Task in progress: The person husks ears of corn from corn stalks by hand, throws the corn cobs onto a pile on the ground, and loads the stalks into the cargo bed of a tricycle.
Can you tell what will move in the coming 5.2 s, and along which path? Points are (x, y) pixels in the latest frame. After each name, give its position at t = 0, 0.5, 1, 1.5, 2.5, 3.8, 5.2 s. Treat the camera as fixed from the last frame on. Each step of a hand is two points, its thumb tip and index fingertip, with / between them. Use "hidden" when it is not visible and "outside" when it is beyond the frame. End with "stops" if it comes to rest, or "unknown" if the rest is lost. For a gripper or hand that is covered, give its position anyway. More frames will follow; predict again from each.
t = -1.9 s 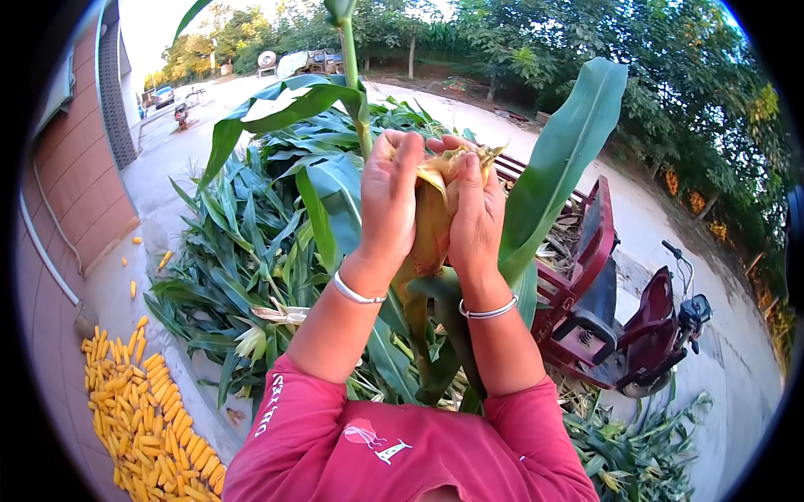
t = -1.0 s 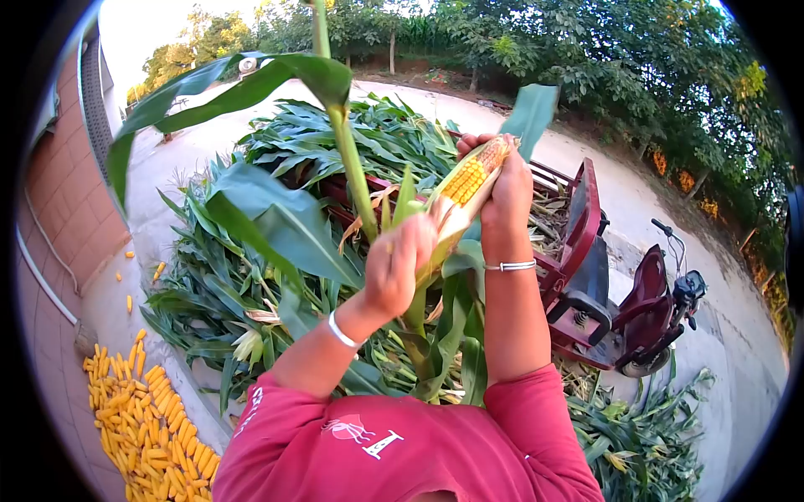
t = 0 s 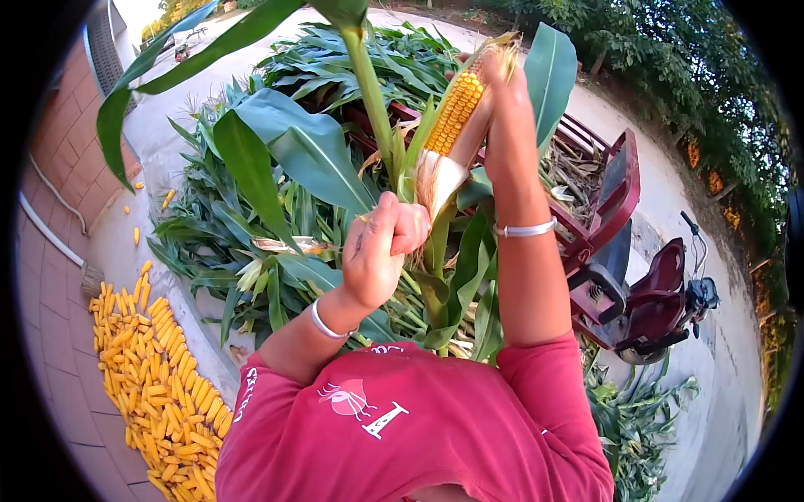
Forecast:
yellow ear of corn: (457, 115) (492, 147) (489, 127) (481, 122) (466, 121) (468, 130) (425, 134)
leafy green corn stalk: (412, 207) (453, 220) (446, 212) (431, 201) (430, 225) (425, 232) (404, 219)
left hand: (383, 196)/(390, 248) (394, 227)/(392, 274) (411, 271)/(406, 312) (395, 265)/(388, 304) (508, 140)/(476, 88) (508, 121)/(480, 89) (454, 88)/(436, 94)
right hand: (480, 63)/(482, 55) (496, 98)/(523, 93) (504, 50)/(510, 54) (531, 57)/(501, 51) (553, 107)/(538, 119) (425, 198)/(438, 160) (398, 186)/(405, 174)

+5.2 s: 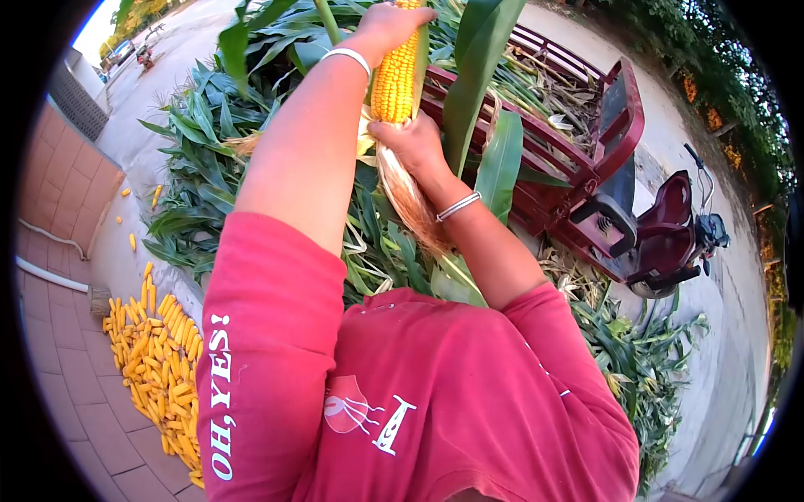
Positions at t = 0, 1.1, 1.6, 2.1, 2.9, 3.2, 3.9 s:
yellow ear of corn: (397, 65) (382, 117) (262, 113) (358, 193) (351, 211) (362, 214) (381, 234)
leafy green corn stalk: (389, 163) (338, 128) (265, 158) (292, 208) stops
left hand: (424, 12)/(405, 22) (438, 127)/(428, 77) (293, 103)/(266, 88) (329, 178)/(326, 157) (327, 144)/(338, 159) (316, 133)/(324, 151) (394, 226)/(404, 233)
right hand: (373, 127)/(380, 112) (321, 133)/(330, 91) (316, 140)/(305, 158) (346, 167)/(336, 161) (368, 254)/(363, 219) (365, 246)/(364, 229) (382, 249)/(385, 238)

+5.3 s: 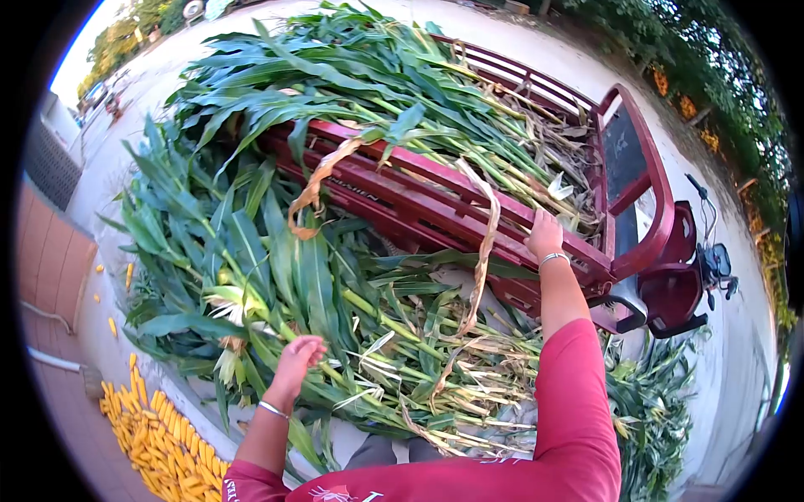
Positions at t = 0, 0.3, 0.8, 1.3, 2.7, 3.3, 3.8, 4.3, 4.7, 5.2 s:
large ear of corn with dark silk: hidden hidden hidden hidden (260, 196) (270, 234) (311, 272) (205, 197) (235, 264) outside
long leafy green corn stalk: hidden hidden (468, 140) (463, 112) (362, 295) (338, 322) (373, 374) (324, 345) (352, 446) outside
left hand: (315, 342)/(323, 340) (439, 184)/(442, 184) (503, 178)/(507, 172) (513, 153)/(519, 145) (528, 473)/(537, 466) (337, 305)/(326, 300) (365, 328)/(363, 313) (363, 456)/(342, 418) (395, 484)/(378, 465) outside/(429, 490)
right hand: (531, 233)/(542, 209) (532, 230)/(538, 215) (533, 228)/(539, 213) (533, 227)/(539, 213) (448, 433)/(456, 427) outside/(511, 496) outside (485, 473)/(486, 471) outside unknown

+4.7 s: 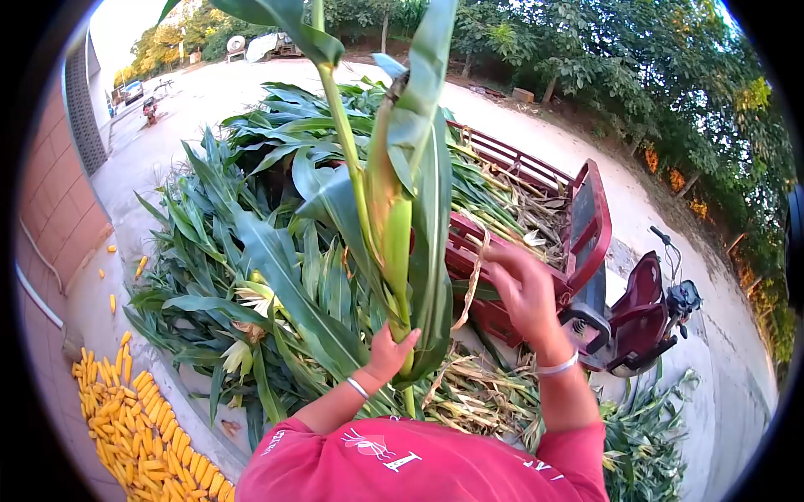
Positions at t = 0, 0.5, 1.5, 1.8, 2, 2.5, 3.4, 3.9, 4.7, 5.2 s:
large ear of corn with dark silk: (389, 176) (456, 176) (460, 203) (462, 201) (479, 197) (483, 200) (503, 219) (513, 207) (525, 187) (529, 182)
long leafy green corn stalk: (400, 295) (436, 312) (441, 346) (445, 355) (452, 361) (451, 357) (463, 378) (465, 376) (478, 349) (486, 341)
left hand: (420, 331)/(409, 322) (449, 360)/(441, 341) (523, 80)/(486, 92) (518, 80)/(478, 83) (506, 157)/(464, 169) (523, 149)/(482, 108) (544, 145)/(537, 156) (417, 274)/(422, 307) (517, 273)/(536, 236) (522, 238)/(528, 243)
right hand: (492, 267)/(489, 250) (457, 108)/(479, 98) (485, 139)/(473, 110) (493, 138)/(479, 109) (506, 138)/(492, 111) (544, 121)/(505, 108) (546, 114)/(516, 115) (527, 125)/(513, 131) (528, 124)/(510, 126) (512, 154)/(519, 142)

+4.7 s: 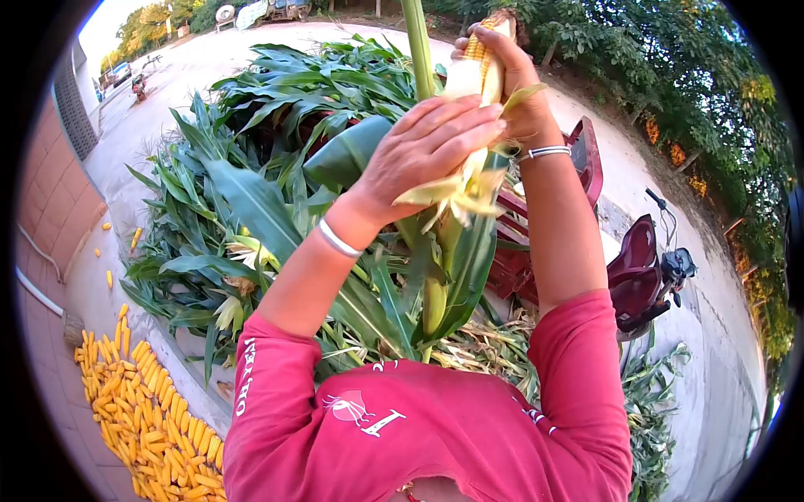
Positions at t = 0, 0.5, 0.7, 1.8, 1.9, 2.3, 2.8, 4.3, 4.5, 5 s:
large ear of corn with dark silk: (481, 88) (492, 91) (479, 108) (447, 91) (447, 89) (455, 87) (456, 77) (335, 151) (312, 129) (312, 90)
long leafy green corn stalk: (440, 257) (451, 258) (442, 260) (421, 216) (421, 214) (412, 221) (404, 222) (302, 255) (305, 255) (336, 245)
left hand: (476, 171)/(492, 129) (482, 138)/(490, 146) (457, 263)/(449, 253) (455, 261)/(439, 257) (454, 262)/(436, 259) (441, 261)/(426, 261) (395, 254)/(391, 265) (356, 172)/(324, 96) (342, 127)/(300, 89) (340, 59)/(316, 47)
right hand: (484, 34)/(469, 39) (477, 71)/(486, 62) (475, 72)/(479, 64) (488, 35)/(466, 34) (486, 35)/(467, 33) (492, 58)/(473, 51) (537, 128)/(513, 141) (327, 225)/(335, 213) (315, 223)/(314, 199) (357, 260)/(351, 244)

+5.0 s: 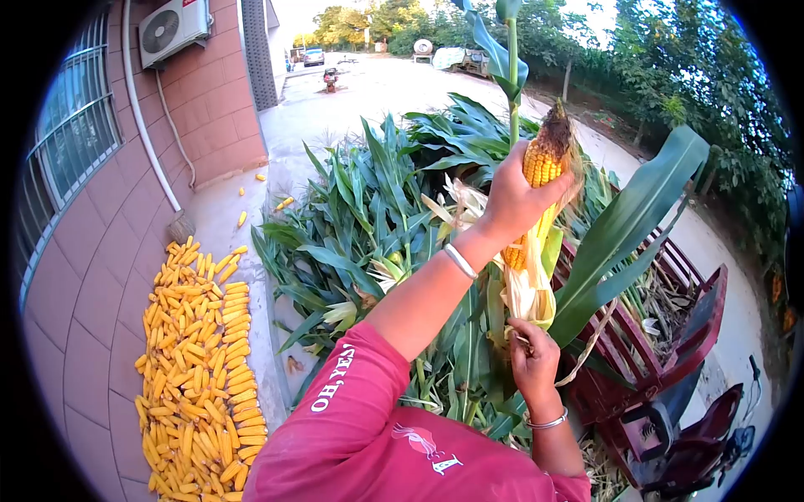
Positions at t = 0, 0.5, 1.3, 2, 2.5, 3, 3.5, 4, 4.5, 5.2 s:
large ear of corn with dark silk: (538, 188) (581, 219) (569, 215) (447, 133) (465, 313) (495, 370) (493, 394) (492, 399) (488, 387) (501, 391)
long leafy green corn stalk: (496, 314) (524, 323) (502, 347) (495, 307) (456, 281) stops
left hand: (568, 176)/(551, 155) (614, 223)/(598, 192) (612, 159)/(607, 174) (389, 77)/(421, 72) (487, 333)/(489, 301) (480, 352)/(481, 309) (470, 375)/(484, 362) (477, 381)/(494, 358) (479, 330)/(480, 327) (493, 366)/(498, 353)
right hand: (511, 334)/(514, 320) (561, 275)/(590, 235) (521, 267)/(534, 251) (485, 275)/(520, 235) (479, 307)/(460, 303) (505, 349)/(487, 347) (496, 372)/(477, 375) (502, 373)/(474, 378) (499, 388)/(481, 371) (520, 381)/(495, 388)

